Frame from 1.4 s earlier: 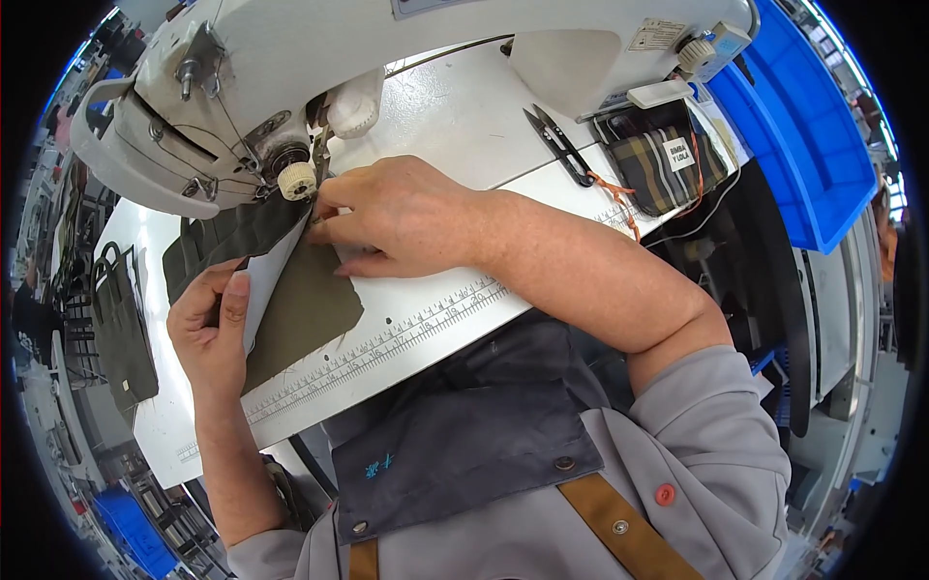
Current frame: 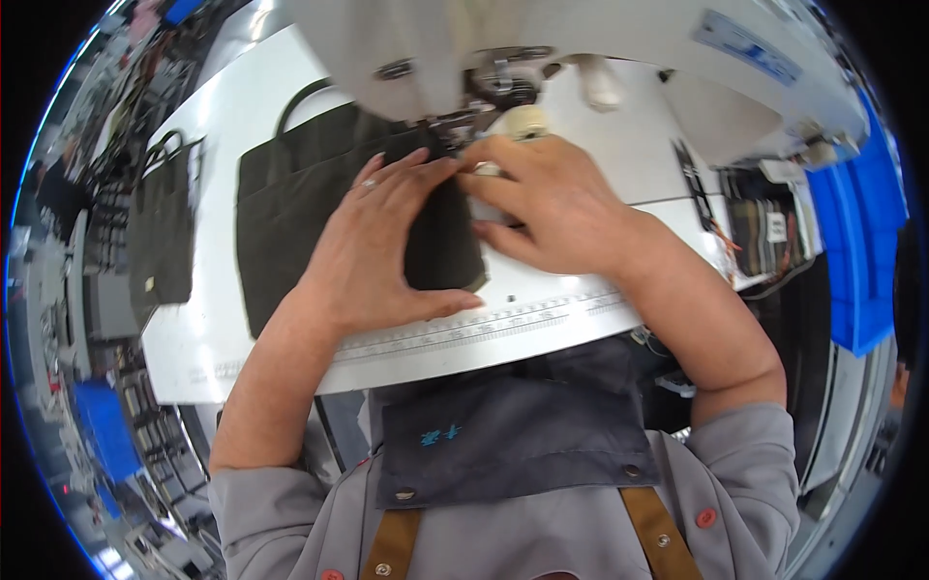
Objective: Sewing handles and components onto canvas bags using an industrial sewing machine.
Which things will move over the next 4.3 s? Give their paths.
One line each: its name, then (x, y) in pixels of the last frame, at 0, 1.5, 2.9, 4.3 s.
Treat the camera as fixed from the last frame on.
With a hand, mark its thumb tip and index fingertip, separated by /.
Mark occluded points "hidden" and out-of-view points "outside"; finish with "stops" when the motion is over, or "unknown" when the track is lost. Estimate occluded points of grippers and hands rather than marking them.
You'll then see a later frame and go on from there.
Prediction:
left hand: (454, 286)/(448, 164) (402, 228)/(429, 161) (408, 284)/(462, 233) (453, 254)/(451, 184)
right hand: (486, 228)/(471, 188) (488, 183)/(486, 177) (494, 176)/(472, 163) (495, 188)/(477, 175)

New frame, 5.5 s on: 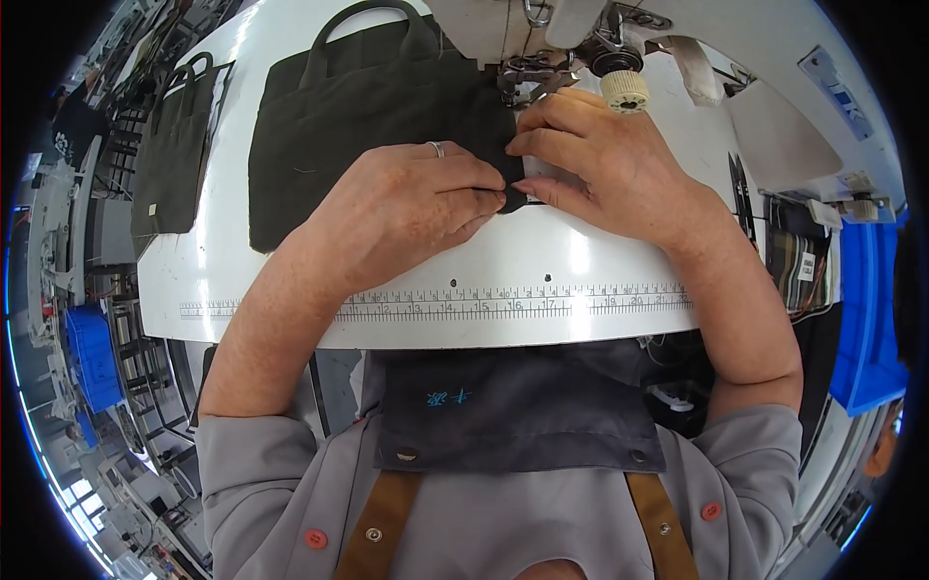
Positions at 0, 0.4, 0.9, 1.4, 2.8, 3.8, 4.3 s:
dark olive canvas bag with handles: (385, 142) (380, 126) (377, 125) (374, 126) (394, 136) (380, 130) (373, 90)
left hand: (481, 218)/(490, 207) (462, 171)/(470, 155) (480, 182)/(488, 161) (480, 177)/(473, 156) (466, 200)/(479, 189) (435, 214)/(504, 198) (438, 152)/(505, 139)
right hand: (534, 182)/(527, 151) (525, 186)/(521, 158) (516, 165)/(519, 144) (516, 170)/(520, 148) (526, 185)/(535, 179) (541, 212)/(549, 205) (544, 161)/(529, 138)

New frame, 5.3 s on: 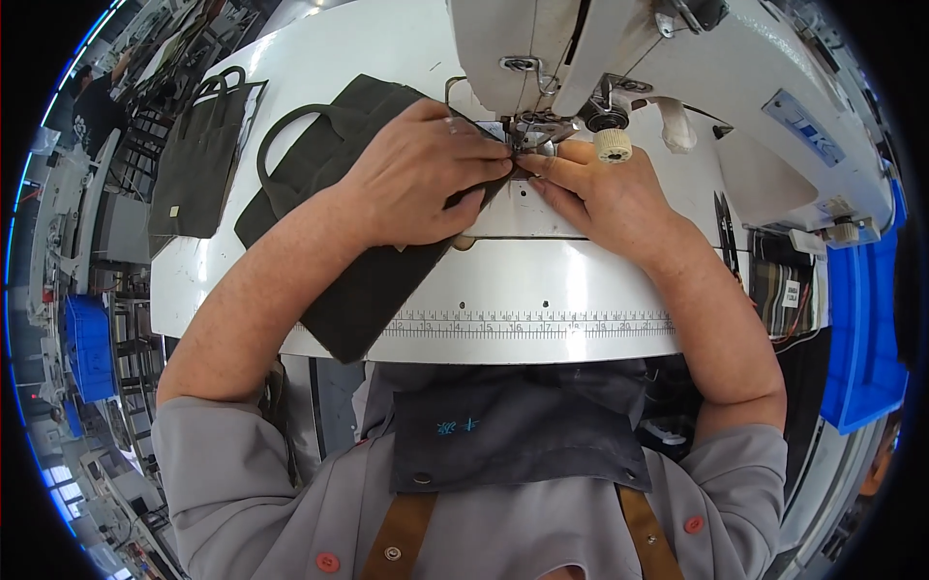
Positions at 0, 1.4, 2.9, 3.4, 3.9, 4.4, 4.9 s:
dark olive canvas bag with handles: (370, 210) (405, 252) (420, 274) (423, 270) (420, 238) (418, 174) (415, 128)
left hand: (466, 194)/(501, 162) (514, 182)/(501, 138) (490, 372)/(512, 341) (476, 365)/(494, 347) (441, 349)/(495, 334) (446, 274)/(506, 256) (427, 177)/(488, 168)
right hand: (538, 184)/(536, 168) (541, 178)/(537, 160) (503, 368)/(507, 389) (541, 369)/(532, 343) (536, 347)/(533, 337) (541, 276)/(543, 261) (534, 199)/(540, 194)

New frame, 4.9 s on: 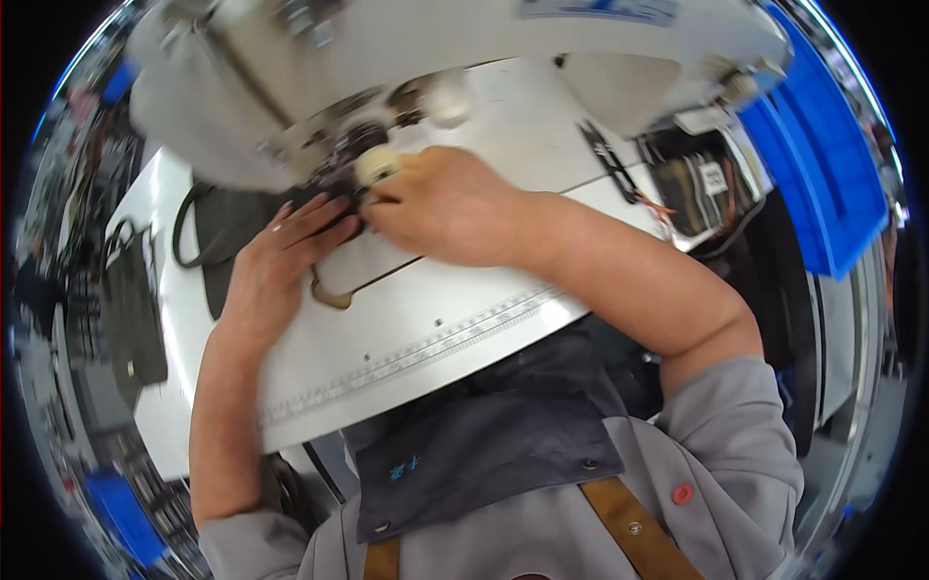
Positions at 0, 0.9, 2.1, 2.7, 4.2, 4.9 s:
dark olive canvas bag with handles: (269, 217) (260, 231) (295, 332) (266, 279) (312, 330) (313, 320)
left hand: (301, 252)/(349, 217) (297, 237)/(330, 207) (367, 251)/(361, 200) (341, 252)/(364, 201) (373, 255)/(365, 193) (353, 244)/(338, 190)
right hand: (399, 226)/(403, 218) (383, 229)/(392, 215) (400, 220)/(389, 202) (399, 224)/(389, 199) (402, 218)/(394, 194) (383, 227)/(373, 205)

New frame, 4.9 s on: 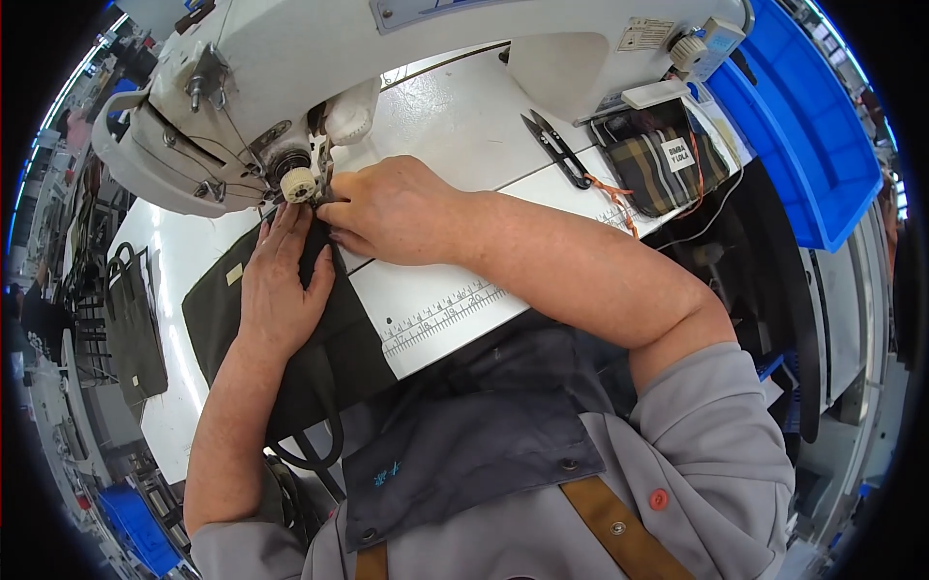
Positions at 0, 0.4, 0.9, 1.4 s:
dark olive canvas bag with handles: (287, 326) (289, 341) (280, 334) (255, 285)
left hand: (319, 254)/(303, 205) (360, 333)/(350, 280) (372, 362)/(362, 309) (345, 296)/(339, 253)
right hand: (343, 236)/(334, 216) (366, 236)/(356, 227) (412, 321)/(383, 311) (383, 268)/(362, 254)

